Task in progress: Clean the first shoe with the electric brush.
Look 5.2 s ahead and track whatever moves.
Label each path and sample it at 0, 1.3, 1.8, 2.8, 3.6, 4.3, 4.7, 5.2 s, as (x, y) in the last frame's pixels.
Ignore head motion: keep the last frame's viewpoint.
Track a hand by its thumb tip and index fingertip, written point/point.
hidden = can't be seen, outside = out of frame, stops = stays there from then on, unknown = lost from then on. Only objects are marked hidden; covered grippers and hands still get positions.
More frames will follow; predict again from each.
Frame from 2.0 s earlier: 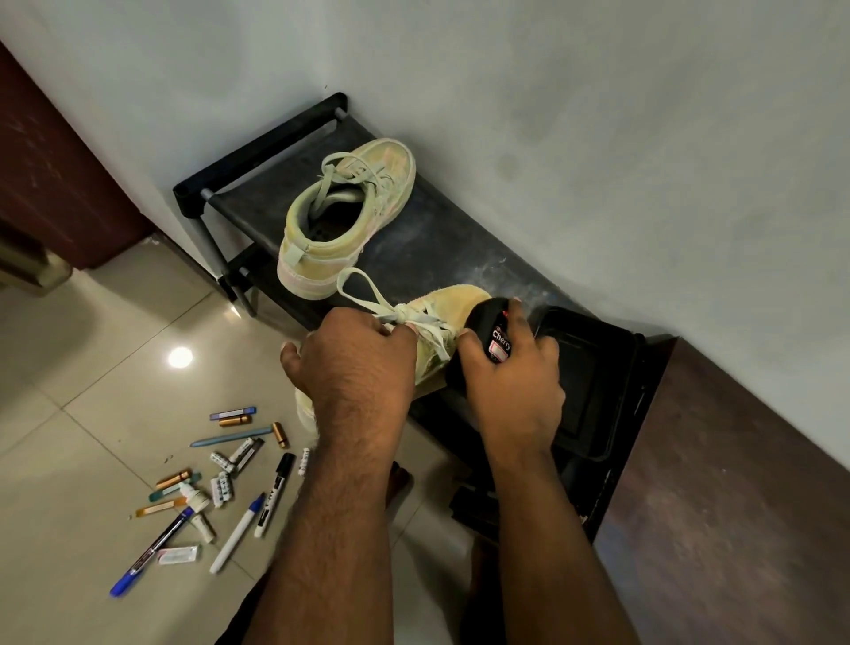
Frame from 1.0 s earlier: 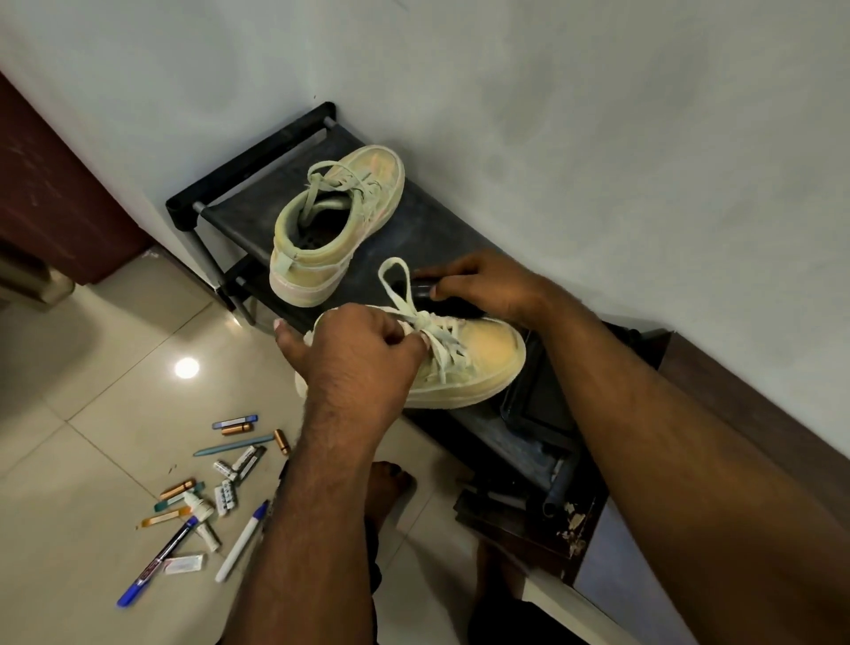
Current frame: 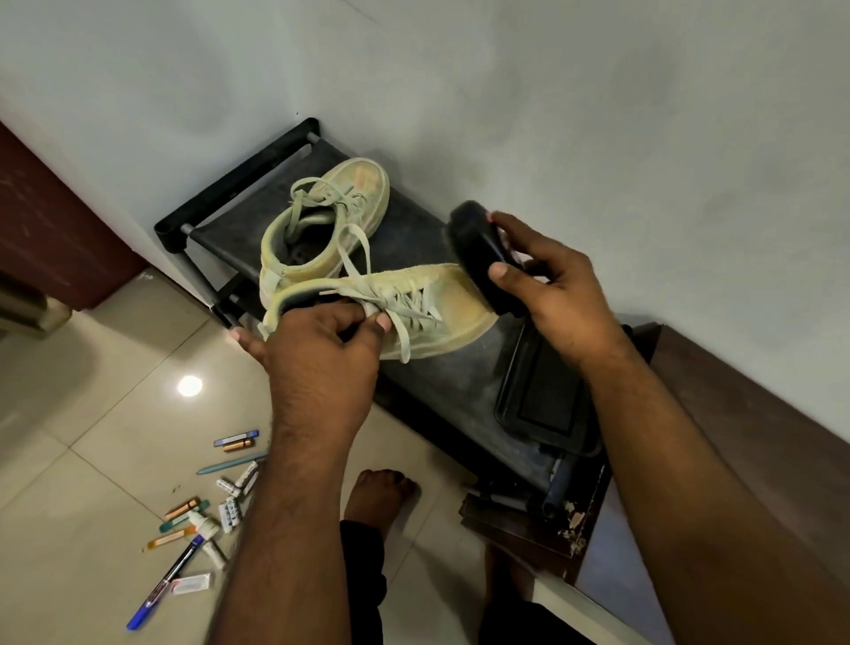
pale yellow sneaker: (388, 314) (405, 370) (434, 369) (442, 346) (361, 331) (392, 352) (405, 369) (412, 367)
black shoe brush with red label: (486, 258) (522, 290) (542, 308) (523, 287) (502, 369) (477, 345) (470, 358) (516, 345)
left hand: (395, 302)/(403, 282) (342, 313)/(354, 327) (409, 304)/(415, 328) (409, 303)/(400, 331) (392, 346)/(390, 351) (435, 378)/(449, 409) (433, 389)/(438, 389) (415, 370)/(404, 367)
right hand: (491, 272)/(491, 217) (497, 255)/(508, 268) (516, 289)/(521, 300) (515, 285)/(501, 264) (499, 383)/(523, 331) (473, 360)/(500, 305) (452, 374)/(473, 312) (494, 354)/(528, 307)

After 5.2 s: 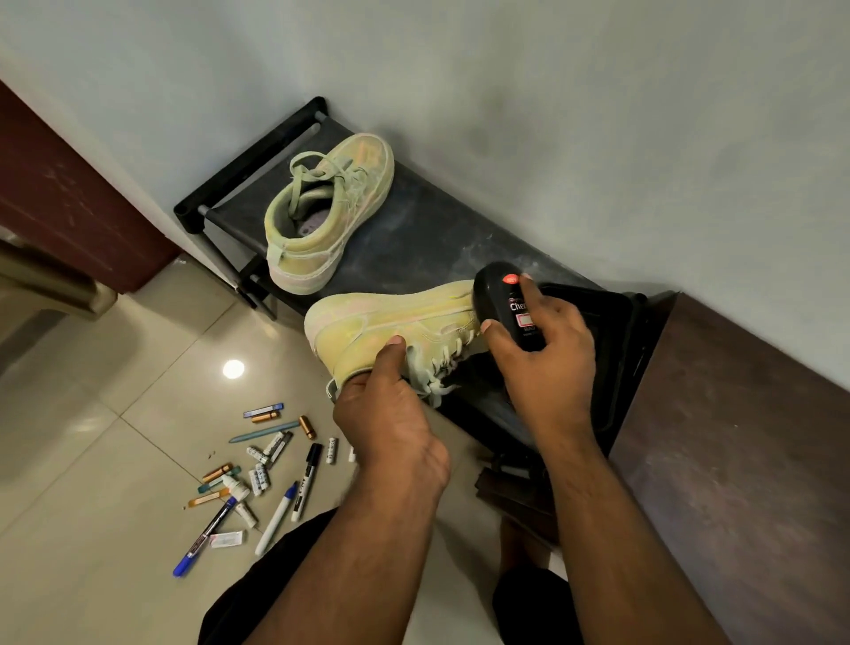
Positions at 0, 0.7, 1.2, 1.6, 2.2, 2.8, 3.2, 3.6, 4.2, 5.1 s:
pale yellow sneaker: (405, 332) (390, 323) (387, 327) (385, 329) (388, 323) (386, 325) (373, 325) (376, 322) (379, 310) (364, 298)
black shoe brush with red label: (511, 311) (473, 307) (501, 309) (501, 308) (473, 324) (481, 315) (483, 309) (474, 308) (505, 310) (508, 306)
left hand: (408, 336)/(398, 332) (379, 330)/(373, 313) (380, 331)/(368, 317) (377, 335)/(367, 322) (382, 326)/(373, 316) (380, 334)/(377, 320) (357, 336)/(347, 324) (359, 337)/(345, 323) (363, 328)/(352, 319) (352, 320)/(336, 301)
right hand: (487, 320)/(524, 273) (448, 329)/(481, 272) (473, 317)/(515, 272) (475, 313)/(512, 267) (450, 344)/(480, 288) (456, 329)/(491, 277) (468, 326)/(486, 272) (458, 327)/(476, 274) (487, 323)/(508, 275) (485, 315)/(517, 272)

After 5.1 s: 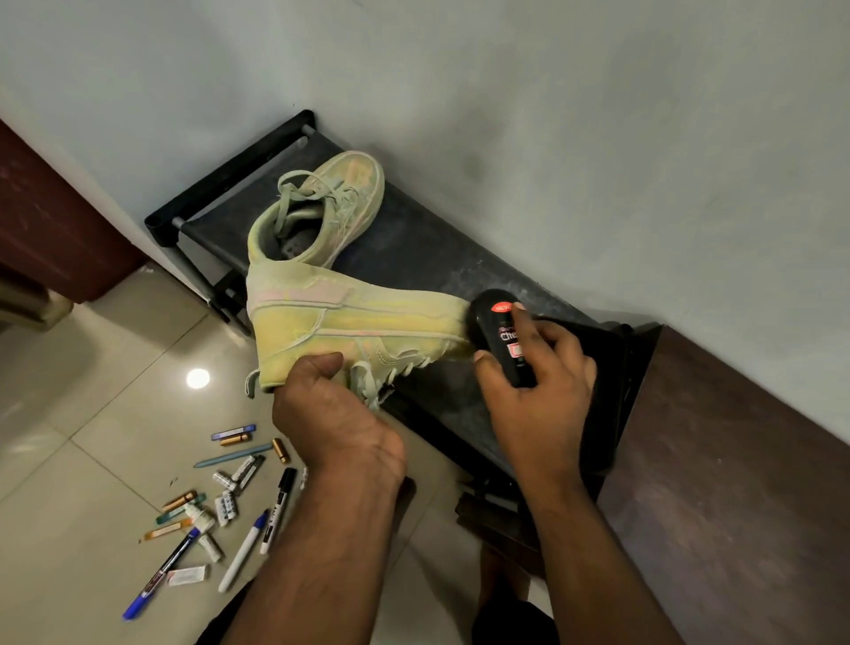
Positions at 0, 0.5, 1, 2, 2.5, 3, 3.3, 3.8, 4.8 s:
pale yellow sneaker: (356, 328) (355, 334) (375, 327) (381, 331) (359, 318) (362, 313) (371, 310) (379, 309) (390, 306)
black shoe brush with red label: (505, 340) (477, 333) (478, 339) (474, 341) (475, 331) (441, 322) (454, 324) (481, 327) (452, 330)
left hand: (342, 352)/(326, 332) (335, 354)/(323, 326) (351, 341)/(344, 339) (363, 343)/(359, 329) (342, 338)/(338, 299) (356, 337)/(364, 298) (269, 283)/(362, 261) (273, 299)/(351, 281) (285, 336)/(336, 295)
right hand: (483, 350)/(513, 304) (467, 361)/(484, 294) (481, 371)/(482, 293) (470, 369)/(472, 286) (475, 357)/(474, 275) (440, 358)/(431, 286) (457, 355)/(460, 279) (483, 359)/(484, 284) (450, 354)/(461, 285)

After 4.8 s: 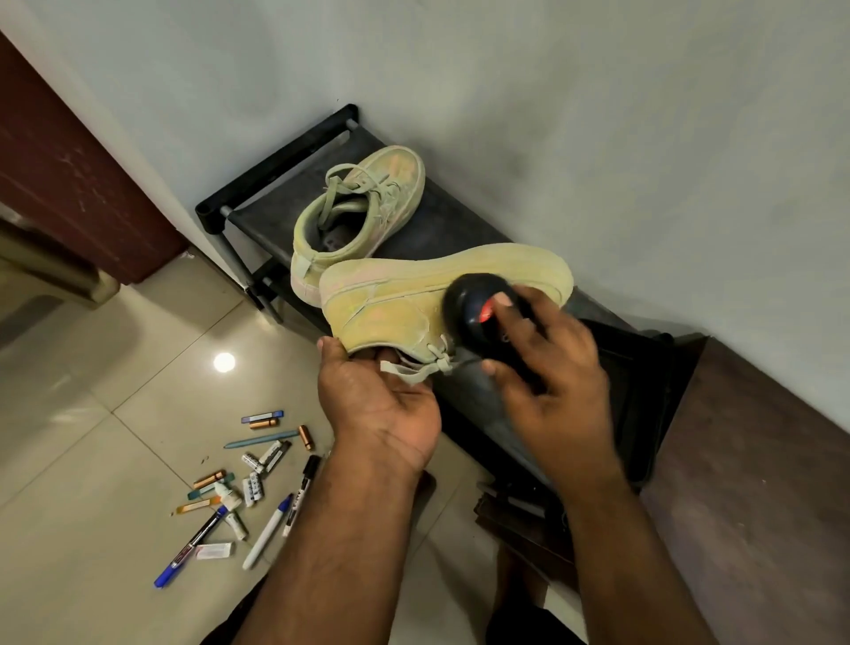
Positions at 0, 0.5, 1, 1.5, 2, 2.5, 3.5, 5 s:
pale yellow sneaker: (432, 303) (425, 299) (425, 306) (424, 303) (431, 289) (432, 278) (413, 349) (409, 349)
black shoe brush with red label: (495, 330) (468, 345) (528, 326) (538, 320) (533, 317) (547, 318) (484, 331) (539, 424)
left hand: (329, 327)/(378, 289) (325, 332)/(377, 286) (321, 332)/(368, 290) (329, 305)/(372, 274) (375, 282)/(412, 263) (369, 277)/(398, 254) (331, 279)/(367, 280) (304, 313)/(336, 313)
right hand: (491, 354)/(508, 285) (452, 366)/(475, 301) (507, 343)/(542, 284) (517, 335)/(550, 280) (510, 327)/(573, 259) (525, 326)/(568, 267) (475, 357)/(490, 278) (514, 457)/(546, 374)

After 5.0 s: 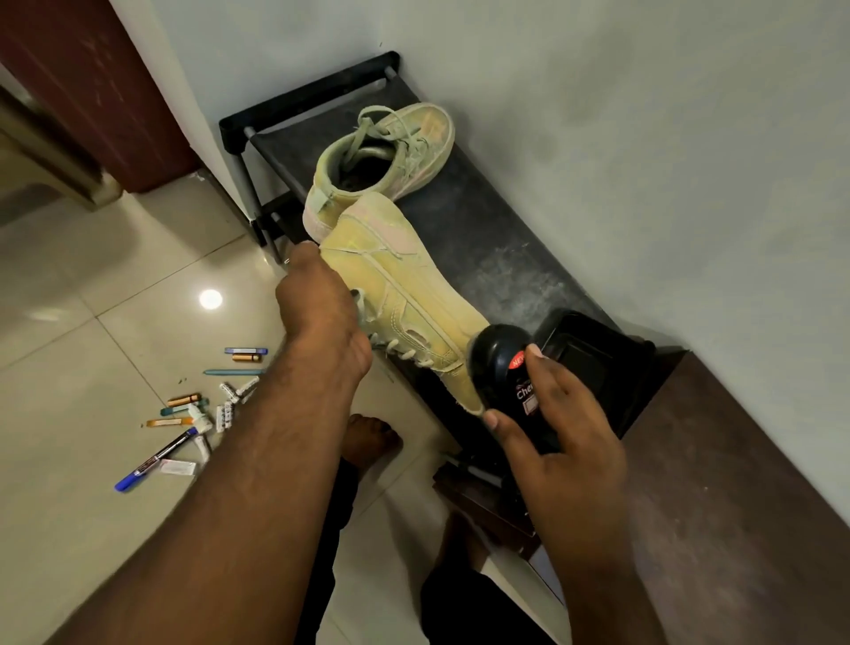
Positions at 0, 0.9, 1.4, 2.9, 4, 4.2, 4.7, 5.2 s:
pale yellow sneaker: (409, 299) (429, 319) (422, 333) (460, 372) (466, 381) (470, 367) (455, 249) (460, 245)
black shoe brush with red label: (518, 388) (522, 303) (515, 338) (474, 254) (520, 281) (511, 263) (543, 232) (571, 260)
left hand: (314, 244)/(346, 249) (327, 244)/(354, 254) (339, 235)/(368, 248) (404, 215)/(454, 270) (409, 211)/(476, 281) (429, 215)/(486, 263) (377, 187)/(422, 181) (410, 241)/(441, 234)
right hand: (488, 415)/(534, 344) (515, 329)/(514, 262) (529, 363)/(484, 300) (473, 280)/(447, 215) (523, 314)/(508, 241) (509, 297)/(500, 220) (520, 268)/(577, 187) (553, 279)/(610, 218)

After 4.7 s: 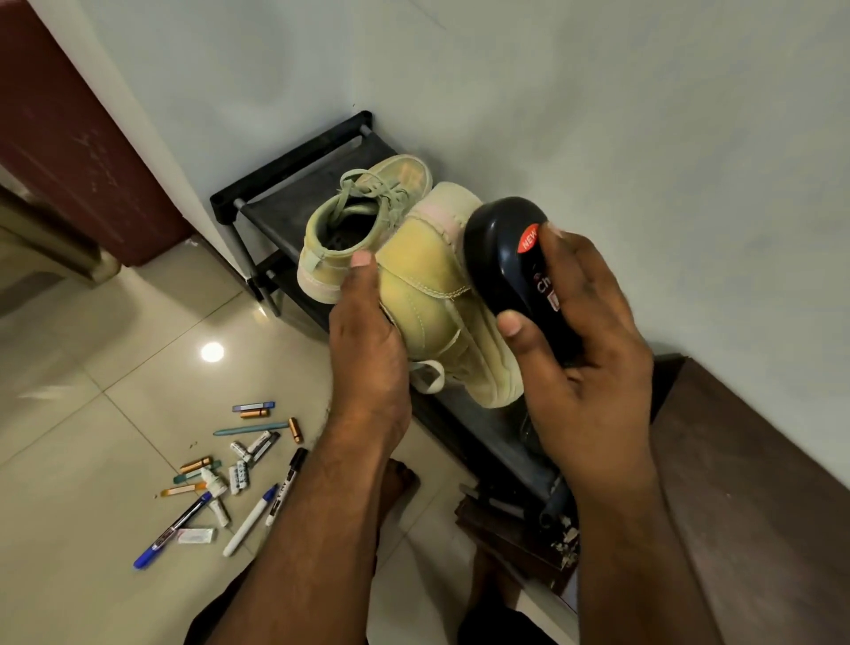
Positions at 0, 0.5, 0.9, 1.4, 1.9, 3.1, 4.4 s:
pale yellow sneaker: (445, 299) (450, 294) (428, 295) (431, 296) (444, 289) (478, 313) (492, 295)
black shoe brush with red label: (525, 279) (556, 297) (519, 317) (513, 314) (508, 334) (554, 355) (510, 370)
left hand: (366, 252)/(407, 241) (402, 295)/(430, 288) (381, 300)/(410, 274) (392, 303)/(413, 285) (412, 296)/(442, 281) (452, 325)/(432, 349) (461, 323)/(446, 341)
right hand: (508, 315)/(550, 236) (542, 317)/(586, 256) (506, 348)/(556, 277) (506, 338)/(552, 274) (496, 359)/(537, 294) (524, 375)/(567, 312) (476, 379)/(531, 329)

